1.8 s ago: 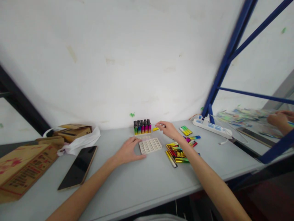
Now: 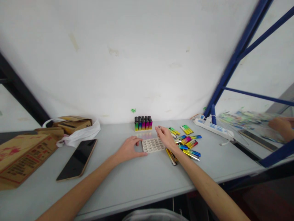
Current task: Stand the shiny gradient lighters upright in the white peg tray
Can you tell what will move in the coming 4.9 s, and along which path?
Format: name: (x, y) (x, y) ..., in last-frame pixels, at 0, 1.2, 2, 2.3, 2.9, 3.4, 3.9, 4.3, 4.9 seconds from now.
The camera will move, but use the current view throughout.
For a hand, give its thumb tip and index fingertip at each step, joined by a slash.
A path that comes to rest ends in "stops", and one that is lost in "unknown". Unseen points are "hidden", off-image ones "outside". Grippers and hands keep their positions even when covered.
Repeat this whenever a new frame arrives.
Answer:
silver-gold gradient lighter: (159, 130) (144, 137) stops
silver-gold gradient lighter: (172, 133) (172, 133) (164, 127) (158, 131) (157, 133) (157, 133) (156, 134) (148, 140) (145, 139)
right hand: (155, 127)/(159, 135) (145, 139)/(147, 138) (161, 126)/(160, 126) (155, 127)/(156, 135) (156, 129)/(160, 137) (156, 128)/(160, 137) (154, 126)/(152, 131) (146, 136)/(149, 138) (158, 129)/(159, 132)

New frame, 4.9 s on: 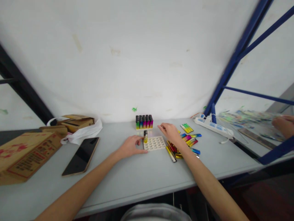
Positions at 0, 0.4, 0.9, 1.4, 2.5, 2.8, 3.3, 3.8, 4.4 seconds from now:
green-gold gradient lighter: (170, 130) (170, 130) (160, 131) (159, 132) (156, 134) (152, 139) (147, 141) stops
right hand: (159, 128)/(160, 131) (168, 130)/(167, 129) (155, 128)/(157, 128) (157, 126)/(159, 135) (154, 126)/(151, 132) (148, 134)/(151, 137) (146, 139)/(150, 142) (151, 134)/(155, 137) (173, 127)/(172, 127)

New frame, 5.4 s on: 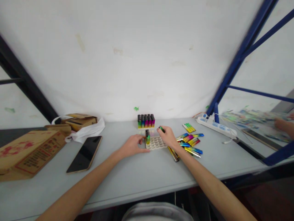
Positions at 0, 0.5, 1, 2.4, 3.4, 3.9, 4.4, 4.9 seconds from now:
green-gold gradient lighter: (162, 130) (162, 130) (160, 129) (148, 142) stops
silver-gold gradient lighter: (187, 128) (187, 128) (187, 128) hidden (168, 122) (166, 125) (164, 129) (162, 129)
green-gold gradient lighter: (189, 128) (189, 128) (189, 128) hidden (173, 133) stops
green-gold gradient lighter: (191, 127) (191, 127) (191, 127) hidden hidden (173, 128) stops

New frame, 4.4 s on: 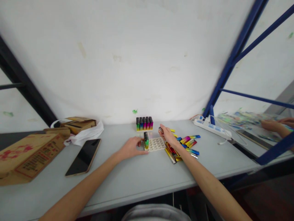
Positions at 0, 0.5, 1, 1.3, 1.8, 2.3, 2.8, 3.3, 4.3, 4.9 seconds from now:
silver-gold gradient lighter: (161, 131) (160, 131) (153, 142) (148, 145) (147, 146) stops
green-gold gradient lighter: (170, 134) (170, 134) (170, 134) (170, 134) (170, 134) (169, 133) (163, 125) (164, 129) (152, 136) (150, 136)
right hand: (159, 125)/(161, 134) (158, 124)/(157, 133) (150, 138)/(153, 140) (147, 145)/(151, 146) (144, 146)/(149, 148) (168, 135)/(167, 134) (160, 124)/(161, 129) (162, 125)/(165, 132) (153, 134)/(152, 133) (150, 139)/(149, 136)

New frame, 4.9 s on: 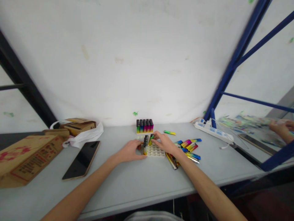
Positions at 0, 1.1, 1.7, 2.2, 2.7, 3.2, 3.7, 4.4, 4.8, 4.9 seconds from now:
green-gold gradient lighter: (170, 133) (166, 128) (162, 136) (162, 136) (160, 138) (153, 143) stops
right hand: (151, 142)/(150, 139) (162, 128)/(162, 127) (160, 131)/(163, 139) (160, 131)/(164, 139) (156, 130)/(154, 136) (151, 138)/(154, 141) (150, 141)/(154, 145) (171, 141)/(172, 141) (172, 139)/(169, 136) (174, 147)/(170, 139)

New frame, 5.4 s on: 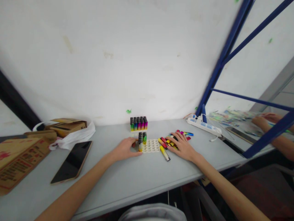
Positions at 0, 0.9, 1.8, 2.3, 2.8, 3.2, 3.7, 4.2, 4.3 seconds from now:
blue-gold gradient lighter: (188, 134) (180, 123) (155, 129) (157, 129) (157, 131) (157, 132) (150, 138) (145, 141) (144, 140)
right hand: (168, 146)/(166, 138) (177, 124)/(176, 123) (153, 127)/(155, 131) (153, 127)/(156, 134) (152, 130)/(156, 136) (152, 130)/(156, 136) (147, 135)/(152, 140) (143, 144)/(146, 145) (143, 145)/(147, 145)

